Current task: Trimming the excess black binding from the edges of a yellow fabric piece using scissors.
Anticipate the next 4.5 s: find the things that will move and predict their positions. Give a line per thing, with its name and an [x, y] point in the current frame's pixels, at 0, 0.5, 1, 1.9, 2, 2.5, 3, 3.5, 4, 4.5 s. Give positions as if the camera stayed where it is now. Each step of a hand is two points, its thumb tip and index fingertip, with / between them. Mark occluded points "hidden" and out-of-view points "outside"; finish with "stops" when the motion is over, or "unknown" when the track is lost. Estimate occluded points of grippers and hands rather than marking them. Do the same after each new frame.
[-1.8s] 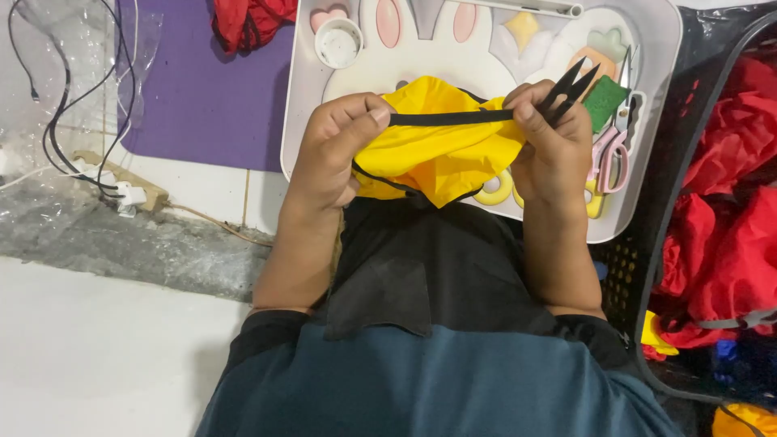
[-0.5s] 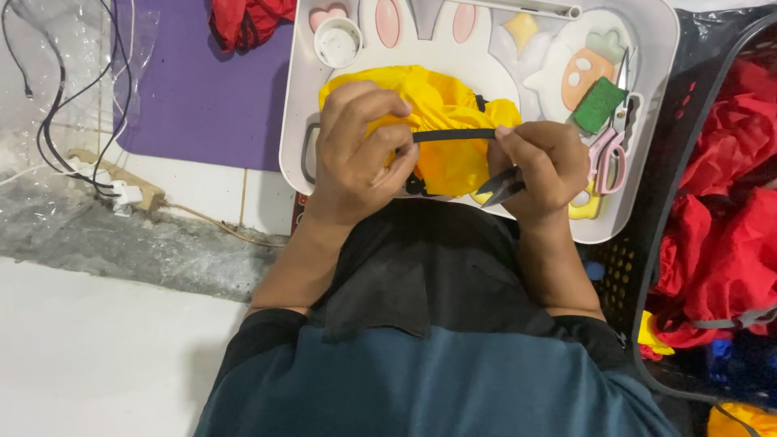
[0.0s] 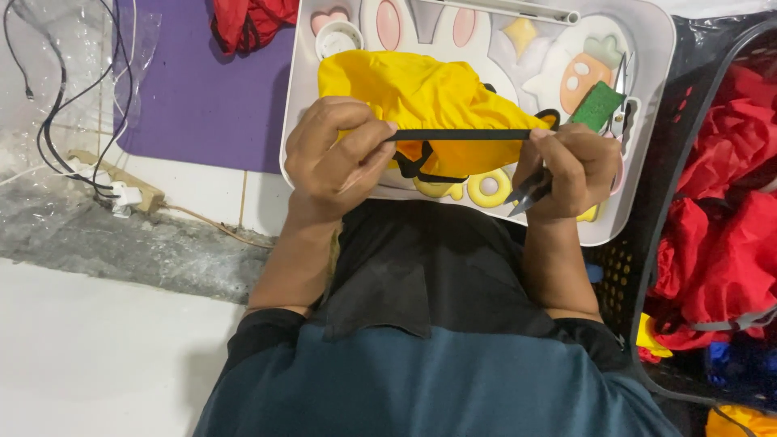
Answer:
yellow fabric piece with black binding: [431, 117] [432, 127] [436, 148] [435, 148] [435, 147] [434, 132] [430, 119] [436, 117] [445, 129] [447, 129]
black thread snips: [531, 191] [566, 145] [591, 129] [583, 138] [578, 140] [537, 186] [524, 168] [567, 150] [607, 121] [616, 113]
left hand: [391, 121]/[391, 135] [412, 131]/[427, 147] [404, 135]/[409, 146] [409, 138]/[409, 146] [414, 141]/[414, 149] [443, 130]/[444, 125] [416, 131]/[415, 132] [417, 120]/[428, 126] [394, 111]/[393, 141] [390, 113]/[394, 138]
right hand: [545, 126]/[539, 132] [540, 122]/[529, 109] [553, 120]/[542, 119] [543, 130]/[535, 127] [537, 131]/[530, 125] [489, 149]/[515, 124] [511, 119]/[503, 117] [531, 114]/[524, 119] [562, 104]/[559, 120] [566, 98]/[562, 111]

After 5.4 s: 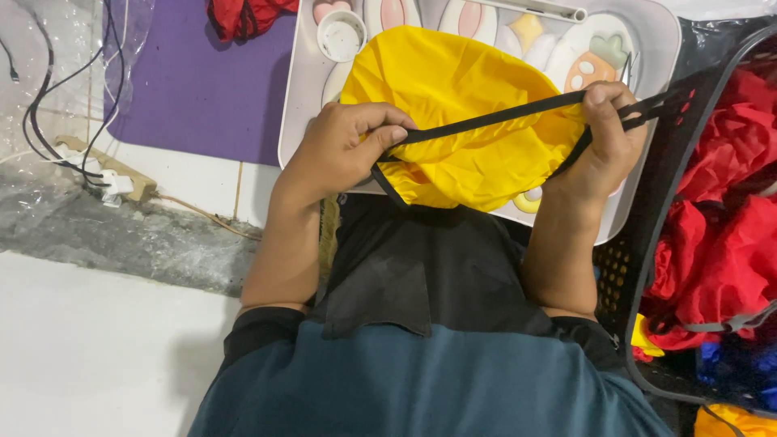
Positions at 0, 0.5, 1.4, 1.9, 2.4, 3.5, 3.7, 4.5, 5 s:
yellow fabric piece with black binding: [455, 119] [455, 128] [439, 129] [434, 121] [429, 119] [436, 119] [433, 114] [425, 99] [427, 101]
black thread snips: [637, 113] [624, 109] [542, 182] [543, 132] [550, 127] [553, 130] [525, 143] [499, 154] [503, 154]
left hand: [401, 132]/[413, 127] [390, 108]/[403, 125] [422, 139]/[427, 129] [419, 137]/[434, 112] [421, 124]/[443, 128] [433, 147]/[445, 115] [418, 124]/[417, 99] [431, 121]/[447, 126] [438, 134]/[437, 127]
right hand: [590, 95]/[591, 101] [573, 97]/[572, 109] [503, 136]/[515, 119] [500, 123]/[494, 126] [506, 120]/[496, 126] [511, 115]/[509, 118] [489, 113]/[488, 113] [474, 126]/[466, 104] [465, 134]/[481, 134]

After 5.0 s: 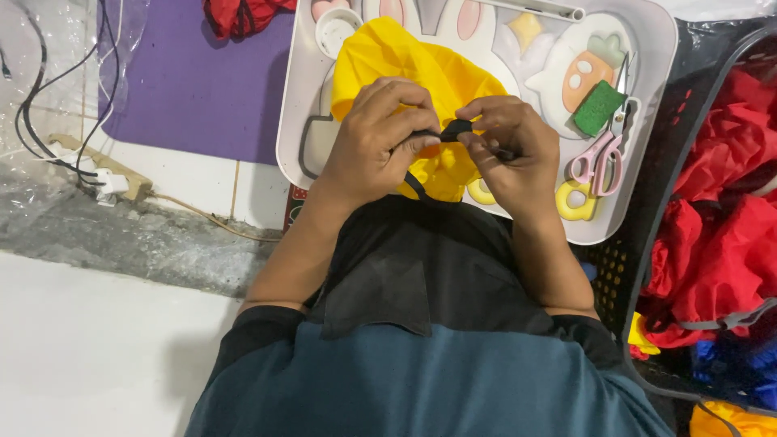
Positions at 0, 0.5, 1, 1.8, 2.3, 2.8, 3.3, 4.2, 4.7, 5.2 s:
yellow fabric piece with black binding: [427, 100] [420, 104] [422, 119] [439, 112] [439, 98] [443, 103] [446, 106] [431, 107] [428, 103] [424, 102]
black thread snips: [503, 153] [488, 155] [522, 134] [555, 118] [514, 145] [554, 125] [553, 121] [531, 115] [476, 132] [477, 132]
left hand: [438, 133]/[437, 126] [440, 138]/[444, 134] [425, 117]/[432, 148] [422, 129]/[429, 112] [424, 107]/[439, 110] [411, 115]/[404, 134] [415, 113]/[404, 139] [436, 119]/[427, 108] [435, 122]/[420, 114] [438, 127]/[428, 107]
right hand: [465, 133]/[481, 133] [450, 140]/[453, 138] [483, 136]/[481, 139] [511, 124]/[510, 123] [473, 142]/[485, 116] [515, 117]/[508, 128] [518, 119]/[511, 126] [510, 124]/[498, 93] [470, 138]/[481, 118] [475, 132]/[483, 122]

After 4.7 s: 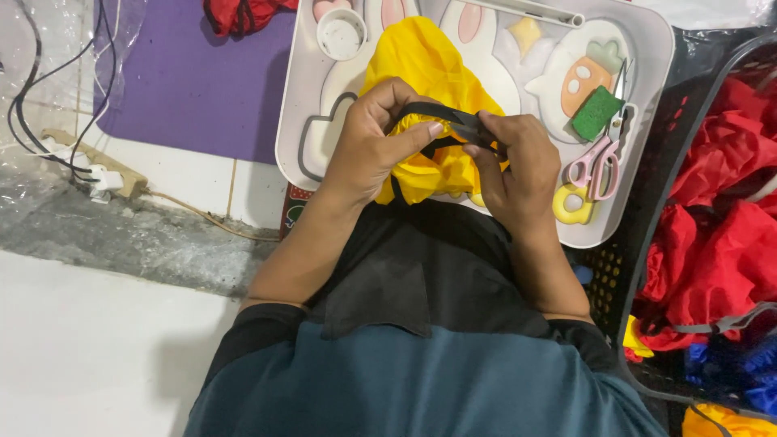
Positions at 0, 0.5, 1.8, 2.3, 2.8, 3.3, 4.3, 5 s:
yellow fabric piece with black binding: [431, 104] [428, 103] [442, 104] [442, 104] [442, 105] [443, 104] [439, 106] [447, 105]
black thread snips: [478, 134] [479, 134] [511, 194] [510, 199] [509, 202] [526, 186] [607, 112] [596, 107]
left hand: [438, 123]/[423, 115] [441, 128]/[431, 108] [396, 121]/[398, 149] [382, 123]/[396, 153] [406, 132]/[422, 146] [415, 122]/[419, 121] [379, 101]/[379, 126] [434, 122]/[443, 118]
right hand: [471, 140]/[484, 120] [477, 134]/[485, 124] [524, 136]/[516, 149] [524, 141]/[515, 159] [524, 144]/[516, 157] [519, 132]/[512, 136] [570, 96]/[557, 95] [560, 86]/[555, 80]

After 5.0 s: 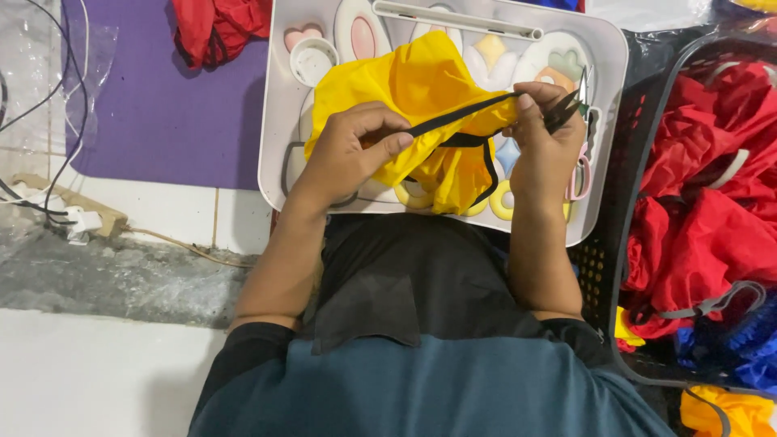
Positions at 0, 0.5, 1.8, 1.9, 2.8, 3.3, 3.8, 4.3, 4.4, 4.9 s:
yellow fabric piece with black binding: [422, 119] [428, 112] [433, 103] [439, 102] [467, 101] [461, 104] [456, 97] [458, 95] [456, 94] [464, 92]
black thread snips: [563, 110] [499, 147] [551, 101] [543, 114] [590, 109] [564, 108] [508, 132] [496, 133] [500, 133] [516, 158]
left hand: [411, 137]/[419, 132] [438, 123]/[457, 125] [428, 114]/[443, 108] [448, 111]/[464, 106] [445, 104]/[460, 108] [445, 126]/[455, 129] [451, 125]/[466, 121] [459, 129]/[477, 120] [460, 127]/[478, 114] [476, 144]/[496, 136]
right hand: [527, 93]/[522, 88] [461, 126]/[460, 118] [510, 99]/[502, 99] [511, 98]/[502, 94] [555, 98]/[543, 101] [530, 102]/[525, 99] [494, 141]/[505, 109] [487, 141]/[492, 122] [493, 143]/[497, 120] [489, 149]/[493, 131]

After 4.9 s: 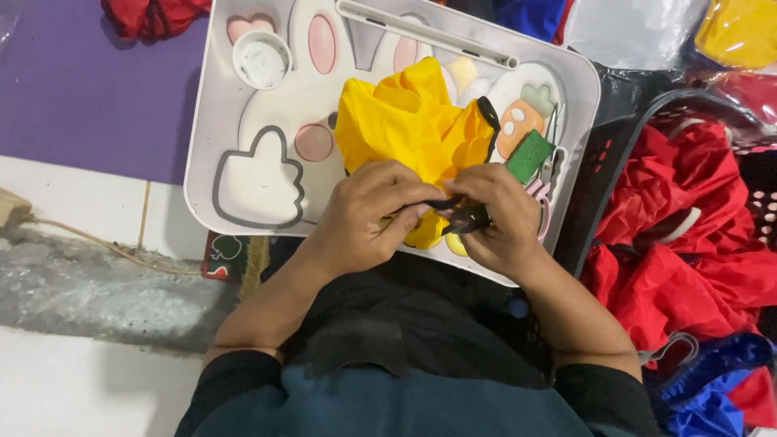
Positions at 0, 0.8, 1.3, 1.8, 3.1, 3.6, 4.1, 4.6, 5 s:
yellow fabric piece with black binding: [415, 140] [419, 143] [402, 136] [449, 118] [411, 157] [409, 147] [397, 154] [405, 147] [413, 143]
black thread snips: [466, 218] [517, 208] [481, 208] [527, 208] [550, 154] [551, 170] [473, 135] [491, 143] [513, 149]
left hand: [423, 201]/[446, 195] [365, 159]/[354, 193] [351, 138]/[344, 171] [465, 91]/[463, 139] [417, 78]/[408, 98] [425, 81]/[435, 76] [432, 94]/[454, 91] [444, 83]/[464, 84] [446, 93]/[463, 91]
right hand: [439, 204]/[445, 185] [489, 166]/[494, 174] [459, 177]/[473, 152] [475, 173]/[508, 147] [506, 137]/[496, 135] [529, 162]/[595, 144] [459, 137]/[477, 112] [477, 146]/[504, 120] [495, 145]/[524, 131]

